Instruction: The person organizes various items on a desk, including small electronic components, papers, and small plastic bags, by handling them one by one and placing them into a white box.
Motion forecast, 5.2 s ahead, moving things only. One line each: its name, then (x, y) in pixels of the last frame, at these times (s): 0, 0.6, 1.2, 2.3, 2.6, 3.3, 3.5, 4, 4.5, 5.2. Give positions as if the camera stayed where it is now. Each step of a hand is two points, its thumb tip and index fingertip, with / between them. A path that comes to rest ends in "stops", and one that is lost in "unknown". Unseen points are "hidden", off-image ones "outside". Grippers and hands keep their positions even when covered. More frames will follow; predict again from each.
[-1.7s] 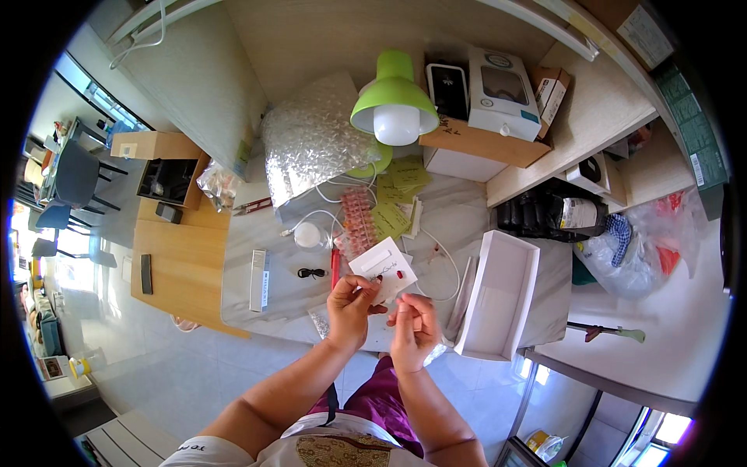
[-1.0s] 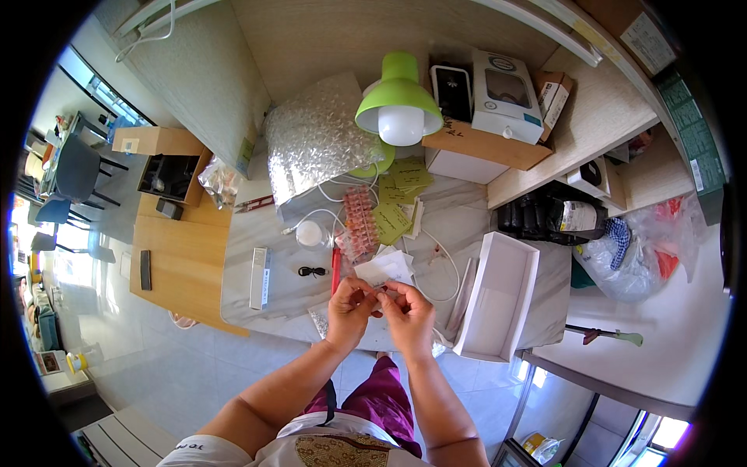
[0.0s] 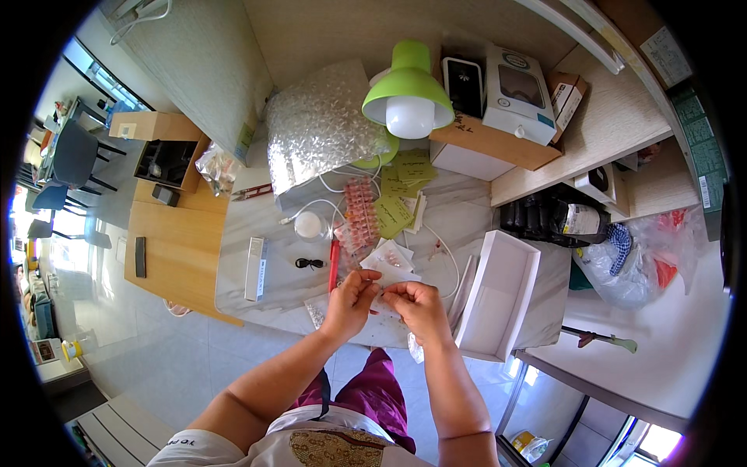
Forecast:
white card with dark red press-on nails: (390, 284) (386, 281) (383, 279) (379, 274) (381, 275) (386, 283) (385, 284) (382, 283) (368, 276) (376, 273)
left hand: (375, 286)/(377, 277) (381, 299)/(375, 274) (374, 291)/(360, 269) (368, 284)/(363, 269) (373, 288)/(367, 271) (379, 294)/(374, 278) (374, 293)/(370, 278) (369, 290)/(364, 280) (358, 283)/(353, 275) (366, 282)/(360, 271)
right hand: (386, 294)/(384, 291) (394, 286)/(404, 278) (421, 265)/(430, 260) (412, 282)/(410, 278) (397, 295)/(393, 286) (388, 298)/(393, 288) (386, 296)/(403, 277) (382, 296)/(406, 277) (447, 255)/(449, 250) (392, 293)/(393, 286)

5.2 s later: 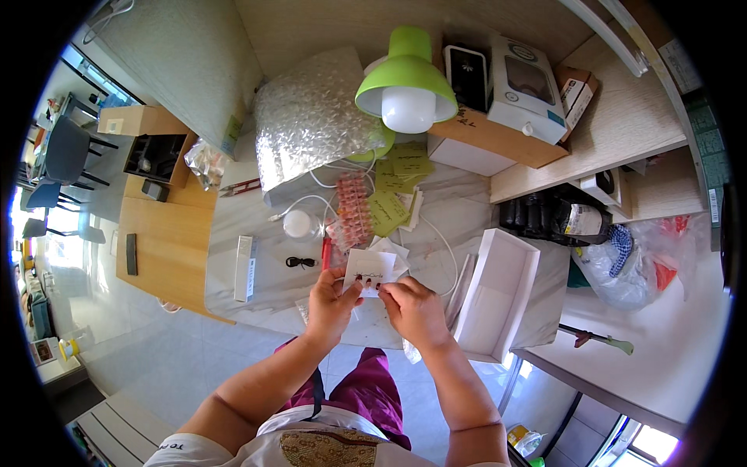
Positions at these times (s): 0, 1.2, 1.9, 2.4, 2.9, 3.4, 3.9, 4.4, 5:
white card with dark red press-on nails: (369, 273) (371, 281) (374, 282) (367, 277) (366, 276) (371, 281) (369, 285) (374, 289) (378, 291)
left hand: (359, 283)/(352, 271) (362, 291)/(356, 279) (364, 291)/(358, 279) (359, 286)/(352, 276) (356, 284)/(351, 275) (365, 292)/(365, 279) (357, 293)/(356, 281) (368, 297)/(371, 281) (373, 304)/(376, 284)
right hand: (386, 295)/(387, 287) (380, 297)/(383, 294) (382, 295)/(382, 288) (431, 262)/(436, 258) (424, 261)/(429, 258) (383, 278)/(387, 270) (410, 278)/(411, 272) (387, 288)/(389, 280) (386, 293)/(388, 287)

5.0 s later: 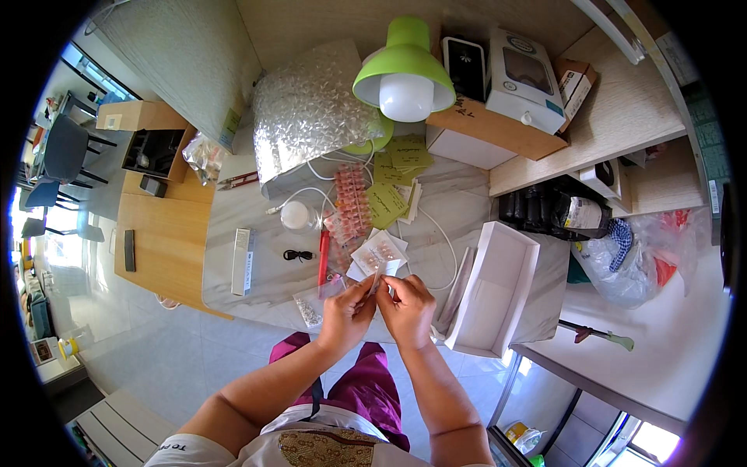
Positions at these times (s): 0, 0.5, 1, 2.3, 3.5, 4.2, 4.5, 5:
white card with dark red press-on nails: (377, 284) (378, 283) (378, 287) (371, 289) (382, 312) (380, 317) (375, 307) (370, 294)
small tape backing strip: (388, 269) (389, 267) (388, 270) (439, 286) hidden hidden hidden hidden
left hand: (372, 297)/(375, 277) (372, 301)/(376, 276) (371, 306)/(375, 279) (356, 298)/(359, 282) (370, 312)/(379, 303) (378, 312)/(380, 308) (363, 301)/(371, 298) (354, 290)/(366, 286)
right hand: (385, 285)/(387, 280) (385, 285)/(387, 280) (385, 288)/(386, 284) (442, 294)/(444, 289) (380, 307)/(392, 293) (396, 298)/(393, 290) (429, 252)/(433, 242) (409, 276)/(409, 268)

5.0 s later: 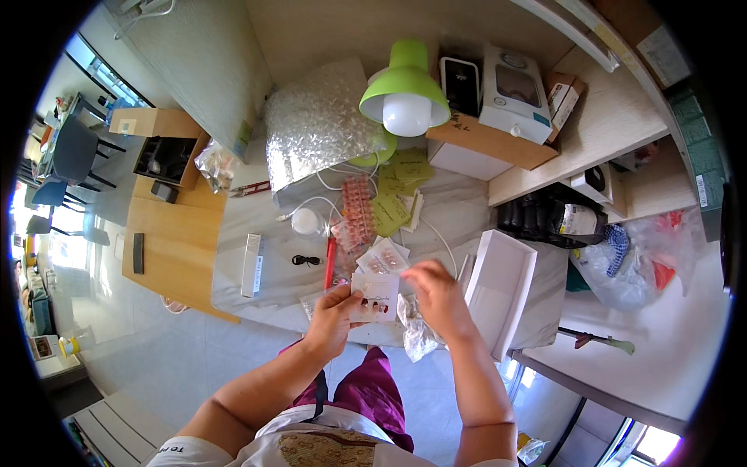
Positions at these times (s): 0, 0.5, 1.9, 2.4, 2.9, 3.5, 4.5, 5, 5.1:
white card with dark red press-on nails: (373, 297) (378, 306) (326, 295) (319, 319) (304, 316) (319, 303) (354, 306) stops
white card with pink press-on nails: (383, 259) (383, 259) (392, 278) (312, 336) (317, 335) (372, 310) stops
left hand: (359, 292)/(370, 289) (367, 300)/(378, 298) (309, 289)/(321, 286) (308, 323)/(316, 315) (288, 311)/(298, 308) (309, 294)/(314, 291) (349, 300)/(356, 295) (358, 306)/(357, 298) (358, 305)/(356, 298)
right hand: (411, 279)/(411, 272) (386, 296)/(390, 282) (415, 276)/(413, 271) (335, 330)/(335, 328) (345, 329)/(344, 326) (423, 296)/(430, 297) (374, 301)/(376, 295) (369, 304)/(371, 298) (368, 305)/(370, 299)

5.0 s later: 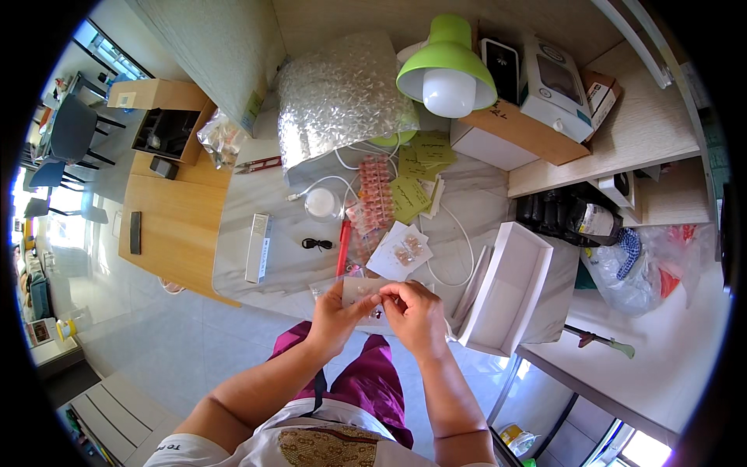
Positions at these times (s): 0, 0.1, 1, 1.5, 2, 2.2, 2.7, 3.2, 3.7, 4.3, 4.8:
white card with dark red press-on nails: (365, 300) (365, 302) (368, 310) (349, 303) (340, 296) (340, 292) (346, 288) (350, 291) (321, 287) stops
white card with beige press-on nails: (409, 249) (409, 249) (409, 249) (409, 249) (406, 251) (404, 253) (392, 289) (350, 296) (323, 290) stops
left hand: (374, 297)/(372, 288) (374, 296)/(371, 288) (356, 292)/(368, 295) (324, 283)/(342, 287) (318, 277)/(335, 279) (320, 274)/(336, 276) (324, 266)/(351, 270) (348, 293)/(350, 280) (320, 286)/(320, 274) stops
right hand: (385, 295)/(388, 289) (385, 297)/(387, 291) (383, 298)/(381, 291) (417, 278)/(424, 272) (405, 269)/(432, 245) (419, 264)/(428, 251) (420, 270)/(412, 273) (391, 277)/(396, 272) (407, 257)/(424, 232) (392, 302)/(401, 273) (397, 320)/(407, 303)

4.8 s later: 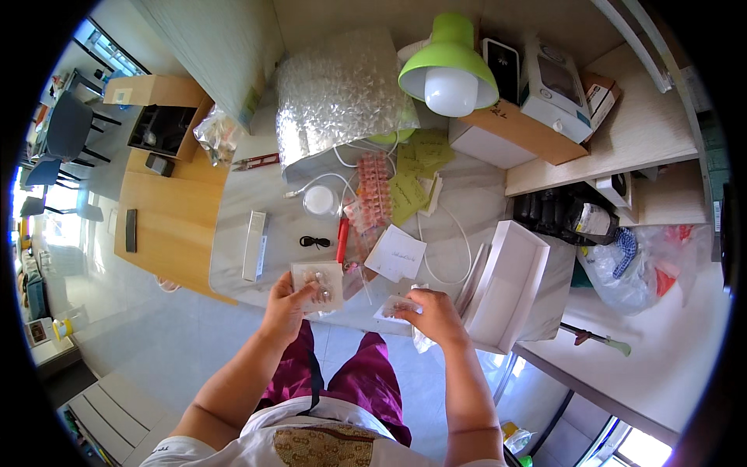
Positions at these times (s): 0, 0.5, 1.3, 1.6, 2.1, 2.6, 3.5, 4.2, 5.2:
white card with dark red press-on nails: (316, 284) (323, 282) (335, 278) (361, 277) hidden hidden hidden hidden hidden
white card with pink press-on nails: (398, 309) (349, 284) (336, 281) (362, 281) (394, 278) (419, 266) (436, 277) (357, 262) (401, 273)
white card with beige press-on nails: (317, 287) (342, 308) hidden hidden hidden hidden hidden hidden hidden
plain white cards with script logo: (396, 253) (396, 253) (391, 255) (393, 256) (402, 252) (416, 260) (431, 269) (357, 236) (397, 246)
left hand: (316, 284)/(315, 271) (338, 284)/(353, 281) (324, 276)/(333, 268) (351, 283)/(356, 270) (375, 278)/(375, 264) (399, 274)/(396, 251) (399, 289)/(400, 253) (350, 258)/(348, 247) (368, 269)/(377, 254)
right hand: (395, 317)/(405, 300) (345, 299)/(355, 272) (395, 264)/(410, 245) (393, 269)/(406, 250) (407, 279)/(414, 268) (395, 284)/(406, 272) (409, 292)/(422, 270) (416, 208)/(422, 215) (401, 280)/(399, 279)

